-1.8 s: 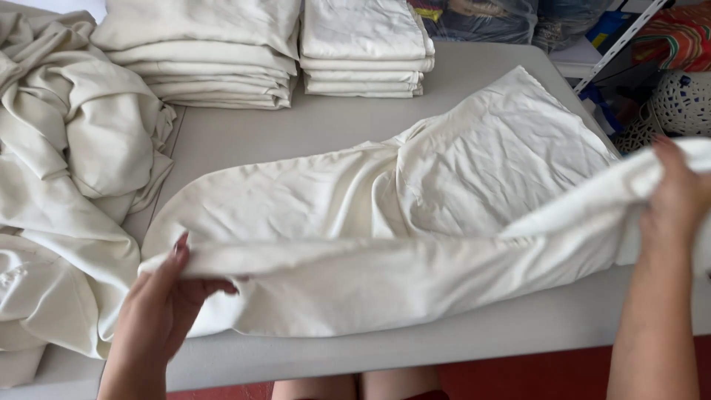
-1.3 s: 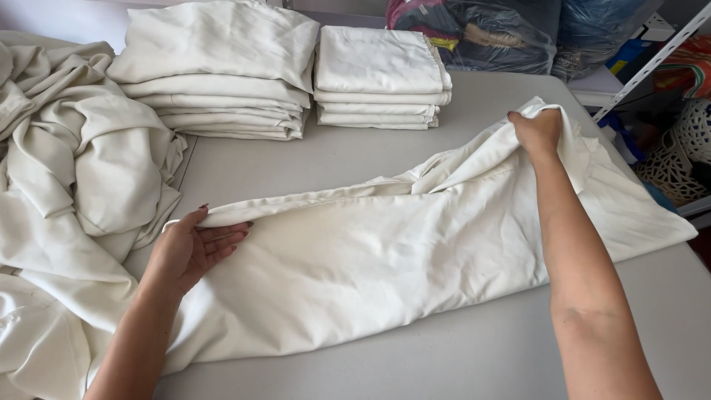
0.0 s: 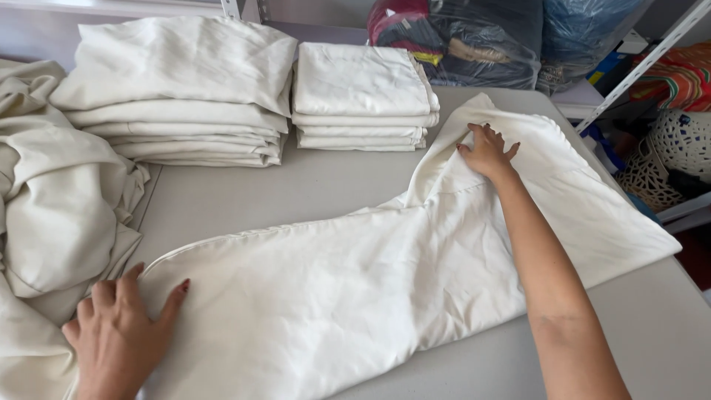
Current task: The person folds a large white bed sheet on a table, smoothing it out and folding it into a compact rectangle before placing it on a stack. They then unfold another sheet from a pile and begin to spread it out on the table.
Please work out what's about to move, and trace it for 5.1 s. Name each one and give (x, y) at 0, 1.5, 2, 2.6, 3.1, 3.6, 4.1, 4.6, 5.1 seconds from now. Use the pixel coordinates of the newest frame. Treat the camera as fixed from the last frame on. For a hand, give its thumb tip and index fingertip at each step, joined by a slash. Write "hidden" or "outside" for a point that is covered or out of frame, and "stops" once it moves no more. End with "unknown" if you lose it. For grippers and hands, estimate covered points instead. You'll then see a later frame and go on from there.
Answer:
white bed sheet: (394, 272) (408, 310) (420, 306) (410, 304) (428, 290) (437, 271) (432, 276) (432, 258) (431, 283)
left hand: (185, 290)/(132, 271) (115, 371)/(98, 372) (231, 319)/(227, 279) (254, 325)/(234, 278) (249, 321)/(230, 272) (466, 187)/(436, 166) (464, 188)/(458, 170) (448, 191)/(446, 152) (479, 216)/(503, 194)
right hand: (460, 142)/(469, 128) (430, 261)/(433, 226) (216, 371)/(219, 316) (434, 276)/(432, 239) (576, 238)/(583, 214) (578, 230)/(585, 210) (574, 209)/(577, 206) (460, 138)/(480, 132) (550, 228)/(577, 226)

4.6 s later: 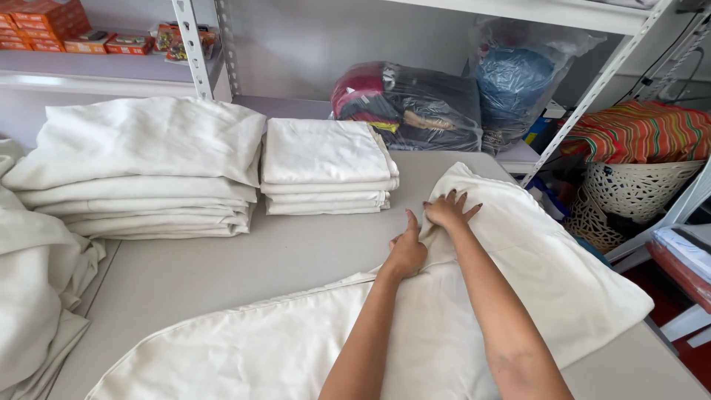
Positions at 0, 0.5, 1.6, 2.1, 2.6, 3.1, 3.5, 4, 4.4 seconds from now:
white bed sheet: (405, 317) (406, 343) (414, 342) (413, 340) (418, 335) (423, 341) (424, 350) (423, 339) (414, 339)
left hand: (415, 248)/(410, 211) (445, 271)/(465, 249) (430, 238)/(422, 241) (434, 245)/(424, 242) (421, 234)/(419, 225) (442, 249)/(433, 238) (441, 250)/(428, 246) (431, 234)/(432, 241) (421, 225)/(406, 229)
right hand: (421, 197)/(438, 191) (511, 279)/(535, 275) (520, 232)/(525, 237) (503, 221)/(527, 220) (519, 172)/(528, 168) (483, 195)/(494, 195) (527, 217)/(541, 216) (522, 193)/(528, 205) (484, 170)/(495, 167)

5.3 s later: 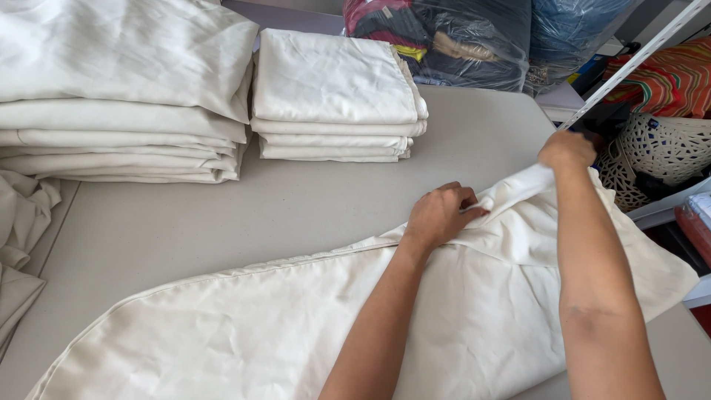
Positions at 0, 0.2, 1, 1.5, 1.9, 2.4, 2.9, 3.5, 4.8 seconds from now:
left hand: (482, 207)/(468, 209) (448, 176)/(441, 179) (439, 185)/(425, 181) (453, 208)/(463, 199) (418, 184)/(428, 157) (446, 215)/(484, 206) (468, 206)/(463, 185) (435, 177)/(437, 164) (480, 257)/(496, 197)
right hand: (556, 156)/(559, 153) (560, 113)/(569, 106) (538, 148)/(562, 141) (506, 131)/(510, 131) (532, 118)/(527, 108) (508, 141)/(501, 126) (568, 117)/(576, 122) (594, 96)/(601, 92) (574, 290)/(544, 282)

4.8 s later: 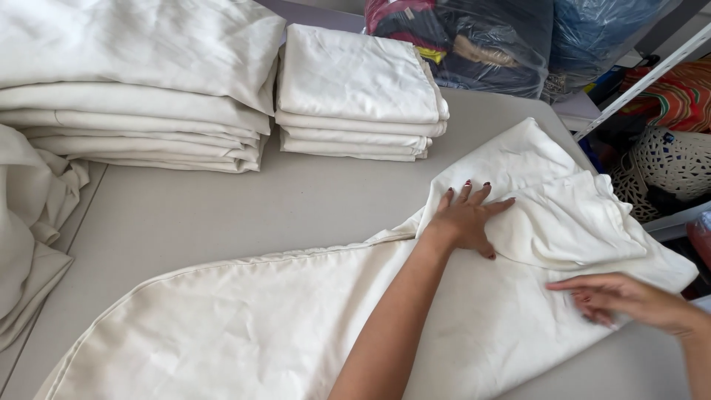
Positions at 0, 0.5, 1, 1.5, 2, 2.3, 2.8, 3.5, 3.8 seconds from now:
white bed sheet: (444, 300) (440, 290) (433, 284) (426, 289) (422, 289) (424, 289) (423, 336) (410, 333) (400, 335)
left hand: (493, 256)/(511, 199) (476, 189)/(465, 196) (447, 185)/(440, 166) (454, 177)/(456, 171) (468, 184)/(464, 195) (469, 190)/(462, 177) (585, 152)/(598, 140) (176, 352)/(168, 298) (121, 368)/(112, 315)
right hand: (585, 293)/(554, 284) (574, 175)/(596, 144) (523, 153)/(545, 144) (620, 208)/(649, 211) (683, 267)/(682, 274) (672, 266)/(690, 263) (445, 306)/(435, 260) (424, 296)/(416, 257) (423, 296)/(416, 260)

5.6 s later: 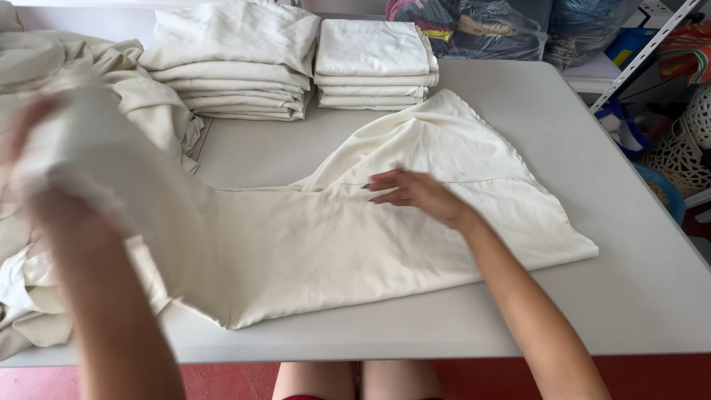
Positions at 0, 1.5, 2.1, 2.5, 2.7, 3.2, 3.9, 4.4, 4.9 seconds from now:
white bed sheet: (372, 233) (421, 213) (430, 210) stops
left hand: (133, 154)/(144, 106) (364, 202)/(345, 177) (361, 205)/(341, 178) (362, 208)/(344, 173) (360, 209)/(342, 174) (370, 294)/(374, 205) (318, 286)/(367, 261) (355, 242)/(359, 201) (354, 209)/(341, 175)
right hand: (393, 172)/(369, 176) (504, 187)/(507, 168) (538, 189)/(542, 175) (534, 190)/(543, 179) (541, 196)/(550, 185) (538, 200)/(544, 189) (534, 197)/(535, 187) (509, 180)/(512, 160) (362, 231)/(358, 203)

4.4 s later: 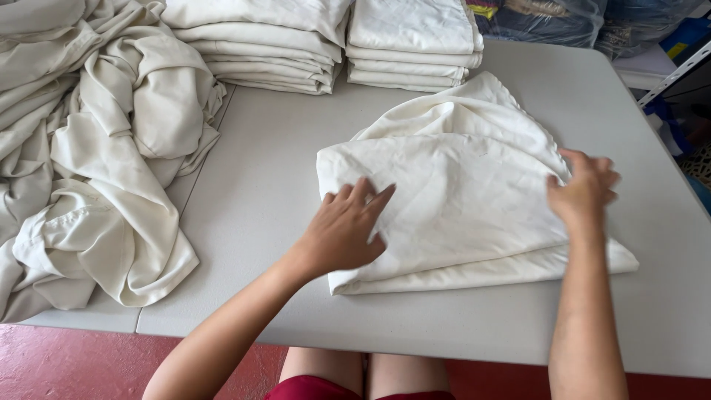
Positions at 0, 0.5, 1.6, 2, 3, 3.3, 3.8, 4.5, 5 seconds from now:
left hand: (381, 230)/(389, 187) (381, 195)/(369, 157) (385, 194)/(368, 156) (374, 198)/(364, 158) (384, 196)/(362, 161) (383, 196)/(361, 161) (384, 198)/(363, 162) (387, 227)/(369, 186) (393, 227)/(366, 188)
right hand: (549, 176)/(554, 155) (388, 218)/(384, 188) (505, 176)/(519, 157) (356, 181)/(366, 156) (472, 160)/(481, 141) (471, 159)/(481, 141) (472, 159)/(481, 141) (390, 214)/(381, 185) (449, 206)/(452, 178)

